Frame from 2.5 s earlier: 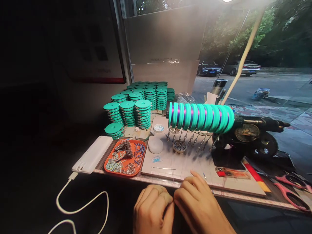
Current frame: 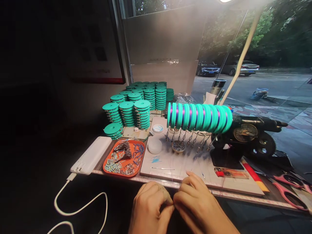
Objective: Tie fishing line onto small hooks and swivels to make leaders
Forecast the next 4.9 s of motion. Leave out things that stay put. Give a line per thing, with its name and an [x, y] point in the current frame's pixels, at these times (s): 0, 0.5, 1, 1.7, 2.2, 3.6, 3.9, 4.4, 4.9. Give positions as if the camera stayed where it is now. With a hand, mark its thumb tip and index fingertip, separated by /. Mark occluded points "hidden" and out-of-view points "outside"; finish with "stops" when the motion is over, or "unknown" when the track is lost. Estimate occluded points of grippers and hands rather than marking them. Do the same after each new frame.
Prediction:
thin fishing line: [174, 203] [176, 191] [178, 195] [180, 190] [179, 190] [179, 192] [179, 193] [177, 186] [173, 184]
left hand: [167, 201]/[169, 213] [177, 198]/[173, 192] [178, 196]/[175, 203] [176, 190]/[181, 190] [178, 190]/[178, 192] [177, 195]/[180, 200] [179, 195]/[180, 202] [173, 187]/[173, 191] [172, 182]/[168, 182]
right hand: [179, 200]/[179, 212] [189, 196]/[189, 202] [182, 199]/[178, 203] [197, 167]/[195, 177] [194, 175]/[194, 183] [181, 194]/[183, 201] [180, 193]/[183, 201] [199, 174]/[198, 179] [184, 193]/[176, 188]

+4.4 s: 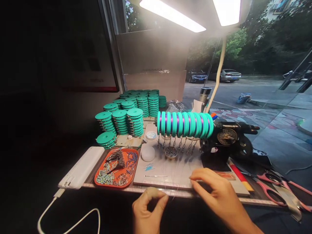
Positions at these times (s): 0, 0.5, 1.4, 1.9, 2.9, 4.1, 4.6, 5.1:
thin fishing line: [170, 195] [165, 193] [169, 201] [169, 205] [168, 204] [167, 203] [169, 200] [169, 199]
left hand: [166, 196]/[166, 200] [164, 190]/[161, 191] [169, 204]/[168, 214] [168, 209]/[168, 215] [167, 208]/[167, 214] [166, 205]/[165, 209] [167, 203]/[166, 209] [165, 203]/[166, 203]
right hand: [190, 180]/[189, 186] [175, 201]/[168, 197] [176, 202]/[175, 210] [177, 204]/[176, 215] [176, 204]/[175, 215] [170, 200]/[170, 210] [174, 198]/[174, 209] [174, 197]/[172, 206]

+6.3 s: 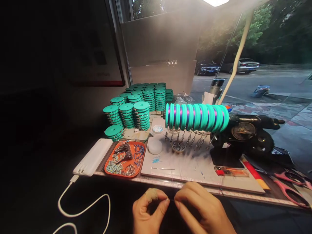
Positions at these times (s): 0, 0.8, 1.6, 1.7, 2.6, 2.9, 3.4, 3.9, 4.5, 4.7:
left hand: [168, 199]/[167, 201] [164, 203]/[167, 205] [163, 201]/[167, 205] [163, 201]/[167, 205] [163, 201]/[167, 206] [162, 200]/[166, 205] [162, 201]/[166, 206] [161, 201]/[167, 206] [161, 200]/[167, 209] [161, 200]/[167, 209]
right hand: [182, 200]/[177, 207] [176, 202]/[171, 209] [175, 203]/[170, 209] [175, 202]/[170, 208] [175, 202]/[171, 209] [175, 204]/[170, 209] [175, 202]/[171, 208] [174, 201]/[170, 208] stops

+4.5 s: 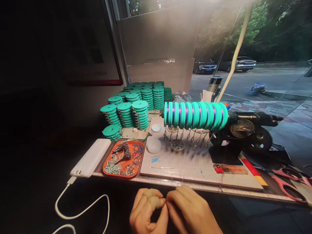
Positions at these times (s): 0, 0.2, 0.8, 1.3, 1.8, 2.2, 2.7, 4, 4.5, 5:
thin fishing line: [166, 201] [166, 201] [167, 200] [168, 199] [168, 200] [168, 198] [172, 194] [178, 195] [177, 197] [180, 198]
left hand: [161, 200]/[166, 209] [161, 200]/[166, 210] [162, 200]/[169, 208] [164, 199]/[170, 205] [163, 200]/[169, 205] [163, 199]/[168, 205] [168, 195]/[171, 197] [177, 197]/[177, 199] [175, 197]/[179, 202] [177, 197]/[180, 203]
right hand: [172, 201]/[169, 208] [172, 202]/[169, 208] [174, 201]/[169, 208] [175, 199]/[170, 206] [175, 198]/[171, 205] [175, 199]/[171, 205] [200, 167]/[199, 172] [179, 193]/[180, 199] [178, 196]/[180, 203] [182, 193]/[184, 200]

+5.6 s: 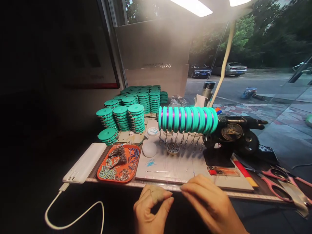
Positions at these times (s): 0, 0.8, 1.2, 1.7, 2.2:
thin fishing line: [174, 194] [173, 202] stops
left hand: [170, 199]/[172, 198] [170, 206]/[173, 206] [169, 205]/[172, 205] stops
right hand: [187, 191]/[181, 193] [178, 200]/[177, 209] [178, 201]/[176, 210] [178, 201]/[176, 211] [176, 203]/[176, 212]

